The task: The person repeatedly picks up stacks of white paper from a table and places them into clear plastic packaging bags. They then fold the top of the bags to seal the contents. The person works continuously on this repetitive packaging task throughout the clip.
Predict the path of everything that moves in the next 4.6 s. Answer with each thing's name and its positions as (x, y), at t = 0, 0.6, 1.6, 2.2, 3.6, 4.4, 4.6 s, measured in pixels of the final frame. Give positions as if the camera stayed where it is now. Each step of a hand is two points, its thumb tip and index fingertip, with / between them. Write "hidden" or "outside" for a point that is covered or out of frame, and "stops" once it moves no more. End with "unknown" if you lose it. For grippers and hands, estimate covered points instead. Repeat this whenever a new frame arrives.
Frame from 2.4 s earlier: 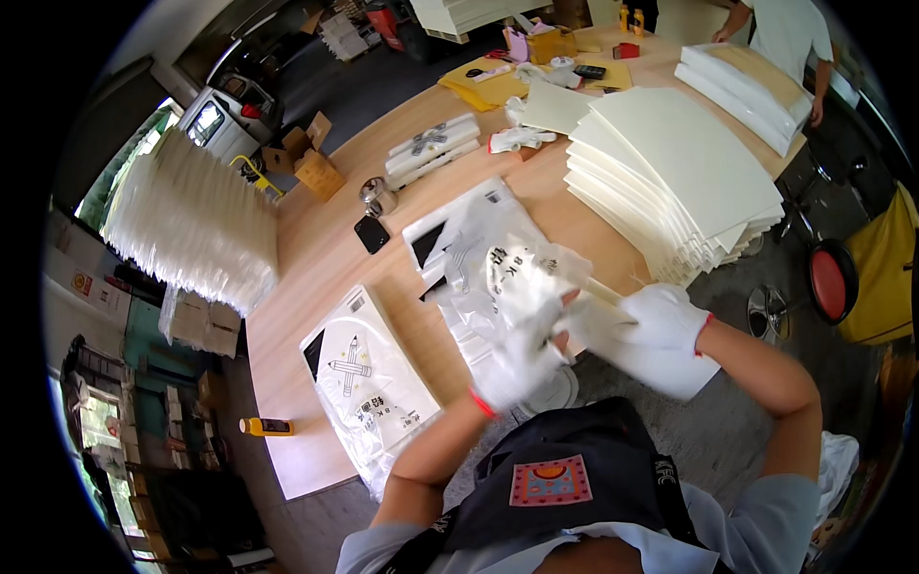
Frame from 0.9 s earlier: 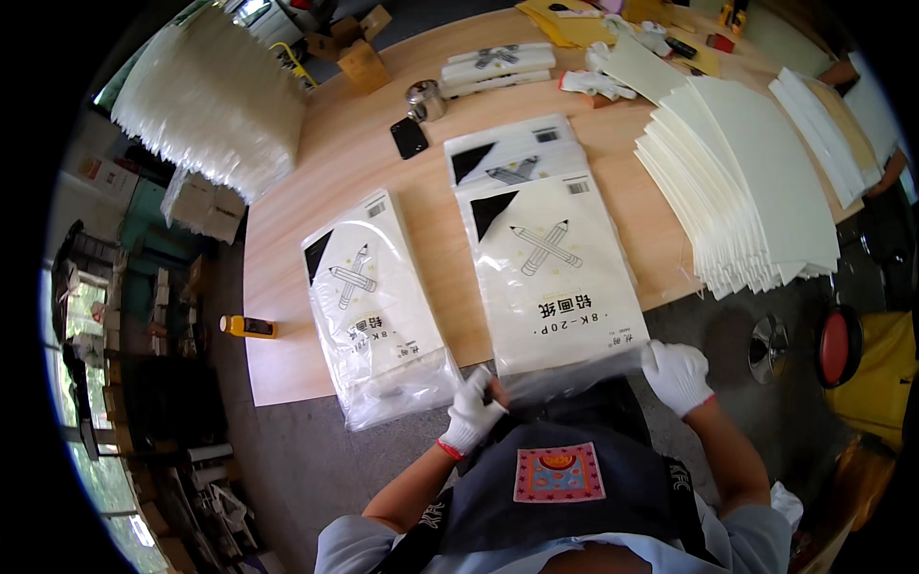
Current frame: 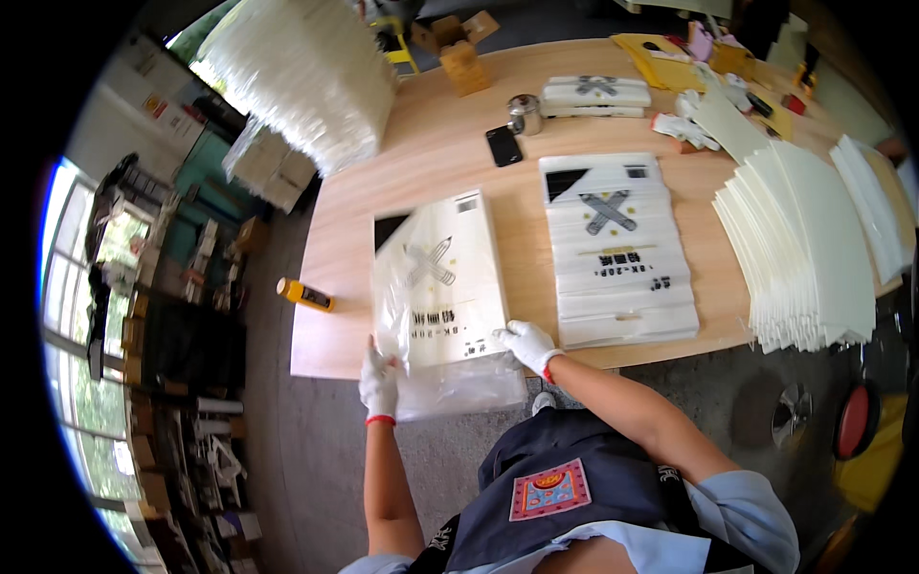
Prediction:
clear printed plastic bag: (616, 247) (621, 249) (642, 249) (662, 237) (669, 265) (652, 235) (652, 222)
sheaf of white paper: hidden (857, 257) (857, 257) (857, 257) (789, 300) (673, 302) (689, 298)
left hand: (392, 362)/(381, 349) (617, 323)/(616, 316) (636, 253)/(650, 226) (691, 327)/(704, 315) (711, 309)/(715, 259) (680, 344)/(711, 331) (638, 344)/(661, 329)
right hand: (494, 332)/(503, 340) (596, 383)/(593, 379) (680, 324)/(675, 347) (680, 327)/(681, 319) (757, 358)/(767, 341) (661, 302)/(665, 283) (694, 300)/(694, 284)

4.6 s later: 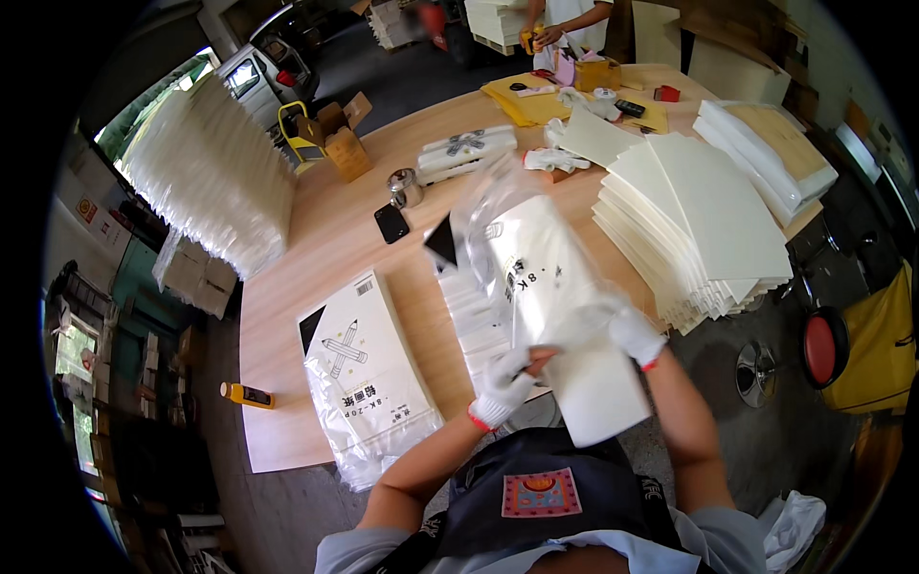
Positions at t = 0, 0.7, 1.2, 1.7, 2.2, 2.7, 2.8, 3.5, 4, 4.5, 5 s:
clear printed plastic bag: (517, 258) (516, 304) (524, 347) (522, 339) (524, 357) (342, 357) (341, 368) (359, 374) stops
sheaf of white paper: (566, 316) (529, 333) (525, 354) (521, 333) (521, 346) (342, 348) (339, 359) (357, 365) stops
clear printed plastic bag: hidden hidden (487, 233) (487, 233) (487, 233) (487, 233) (487, 233) (513, 293) (515, 294) (532, 295) (556, 274)
left hand: (535, 371)/(551, 351) (551, 397)/(560, 382) (472, 435)/(467, 444) (481, 439)/(468, 443) (476, 452)/(480, 445) (330, 436)/(319, 424) (322, 441)/(309, 430) (534, 350)/(525, 347) (527, 338)/(526, 338) (528, 277)/(529, 268) (571, 346)/(585, 326)
right hand: (582, 315)/(579, 300) (578, 380)/(590, 363) (606, 431)/(620, 435) (619, 433)/(619, 436) (603, 391)/(596, 392) (435, 386)/(439, 386) (415, 393)/(423, 394) (547, 427)/(545, 422) (548, 367)/(541, 370) (561, 321)/(563, 331) (607, 348)/(611, 333)

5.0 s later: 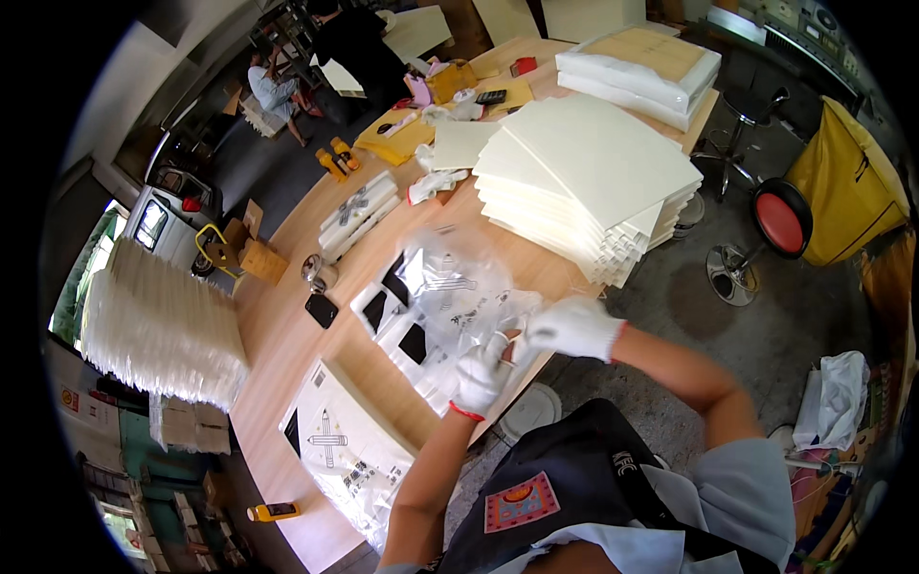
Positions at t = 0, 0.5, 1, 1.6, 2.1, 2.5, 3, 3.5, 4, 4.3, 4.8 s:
clear printed plastic bag: (459, 298) (448, 302) (423, 311) (400, 312) (444, 315) (449, 358) (467, 386) (459, 373) (469, 376) (404, 401) (342, 456)
sheaf of white paper: (603, 158) (593, 153) (560, 260) (516, 318) (498, 310) (473, 358) (482, 381) (464, 362) (472, 366) (407, 390) (339, 449)
left hand: (508, 354)/(511, 330) (556, 235)/(562, 219) (509, 299)/(503, 269) (467, 340)/(459, 292) (552, 365)/(558, 351) (532, 416)/(530, 408) (499, 494)/(491, 497) (451, 455)/(447, 463) (468, 453)/(482, 442) (426, 478)/(414, 467) (370, 520)/(348, 510)
right hand: (539, 342)/(539, 326) (602, 222)/(605, 215) (608, 279)/(595, 263) (562, 340)/(567, 332) (491, 347)/(482, 324) (552, 364)/(558, 348) (598, 430)/(612, 426) (580, 345)/(576, 360) (561, 361)/(556, 364) (516, 400)/(511, 401) (430, 480)/(430, 471)

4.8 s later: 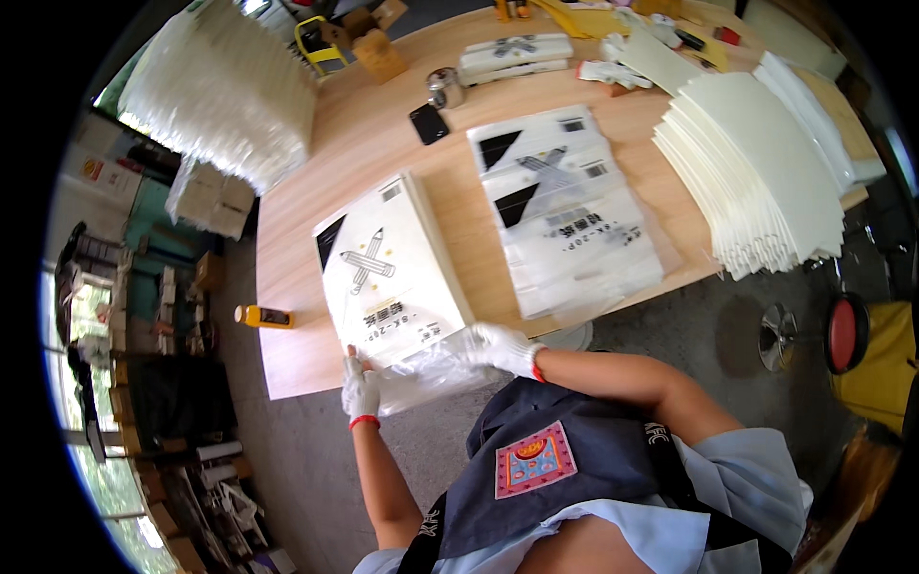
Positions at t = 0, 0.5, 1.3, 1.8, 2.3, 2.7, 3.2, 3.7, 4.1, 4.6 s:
clear printed plastic bag: (577, 234) (621, 240) (632, 208) (700, 189) (705, 204) (690, 186) (691, 221) (602, 184) (578, 202) (586, 238)
sheaf of white paper: (768, 158) (768, 158) (768, 158) (768, 158) (768, 155) (692, 233) (673, 220) (601, 247) (577, 262) (576, 286)
left hand: (368, 366)/(350, 345) (606, 286)/(602, 279) (552, 156)/(556, 139) (641, 288)/(658, 276) (716, 228)/(718, 219) (652, 217)/(657, 211) (605, 175)/(599, 141) (611, 309)/(639, 296) (587, 269)/(602, 256) (510, 334)/(499, 336)
right hand: (467, 355)/(468, 343) (607, 354)/(601, 349) (600, 222)/(598, 235) (615, 263)/(618, 257) (798, 255)/(800, 240) (770, 287)/(777, 265) (717, 301)/(724, 287) (626, 271)/(621, 252) (601, 308)/(606, 281) (648, 306)/(653, 310)

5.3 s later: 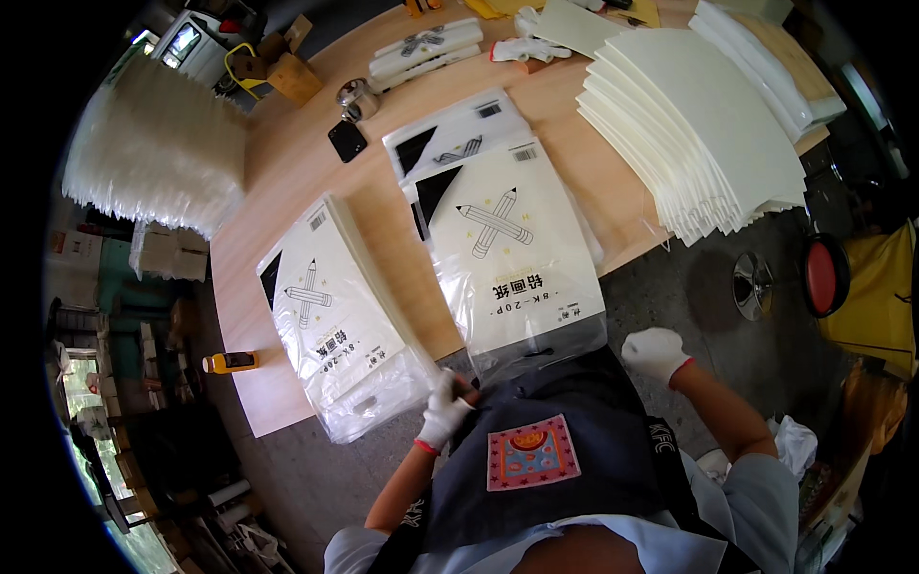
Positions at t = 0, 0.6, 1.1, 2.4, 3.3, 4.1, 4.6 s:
clear printed plastic bag: (510, 261) (329, 296) (331, 312) (321, 324) stops
sheaf of white paper: (507, 251) (324, 287) (326, 303) (317, 312) stops
clear printed plastic bag: hidden (497, 225) (497, 225) (490, 215) (550, 218) (500, 194) (516, 189)
sheaf of white paper: hidden (706, 111) (706, 111) (706, 111) (706, 111) (712, 112) (690, 159)
left hand: (470, 385)/(466, 381) (308, 393)/(302, 381) (345, 357)/(324, 334) (487, 198)/(479, 200) (624, 326)/(645, 308) (583, 234)/(604, 213) (656, 176)/(662, 181)
right hand: (627, 339)/(631, 341) (433, 317)/(434, 320) (480, 367)/(481, 364) (527, 198)/(519, 210) (569, 240)/(563, 229) (725, 205)/(736, 187) (678, 267)/(694, 243)

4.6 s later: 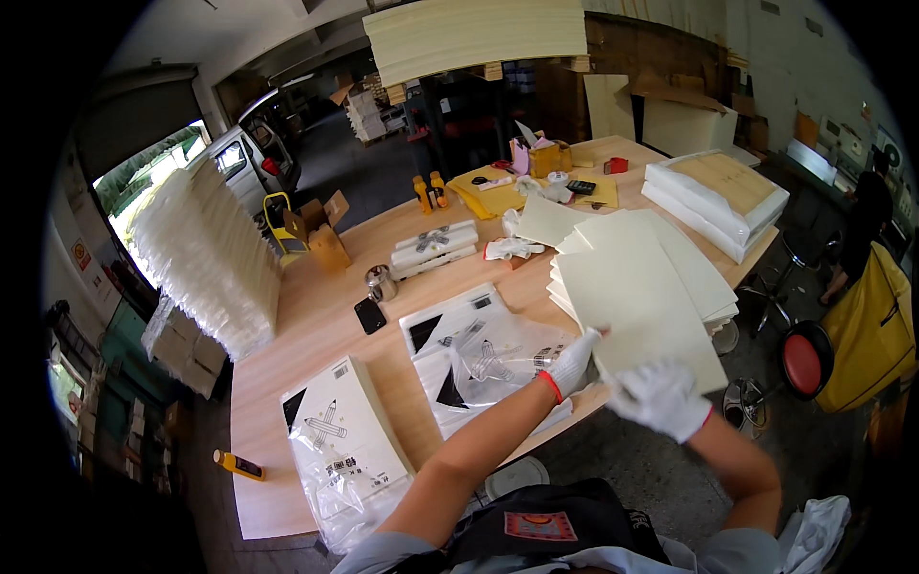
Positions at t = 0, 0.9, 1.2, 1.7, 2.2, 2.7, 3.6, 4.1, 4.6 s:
clear printed plastic bag: (503, 359) (477, 353) (458, 355) (512, 363) (493, 393) (502, 414) (510, 414) (446, 401) (346, 442)
sheaf of white paper: (636, 316) (582, 359) (559, 401) (540, 379) (504, 413) (502, 415) (508, 406) (441, 390) (342, 433)
left hand: (605, 335)/(614, 339) (483, 326)/(493, 307) (526, 421)/(538, 387) (573, 432)/(595, 414) (497, 474)/(496, 461) (477, 489)/(466, 489) (472, 483)/(478, 477) (415, 469)/(410, 457) (333, 507)/(314, 492)
right hand: (621, 394)/(632, 373) (612, 407)/(622, 400) (582, 404)/(580, 401) (533, 410)/(534, 399) (576, 431)/(584, 419) (587, 465)/(601, 466) (578, 481)/(571, 477) (517, 443)/(509, 442) (396, 468)/(406, 466)

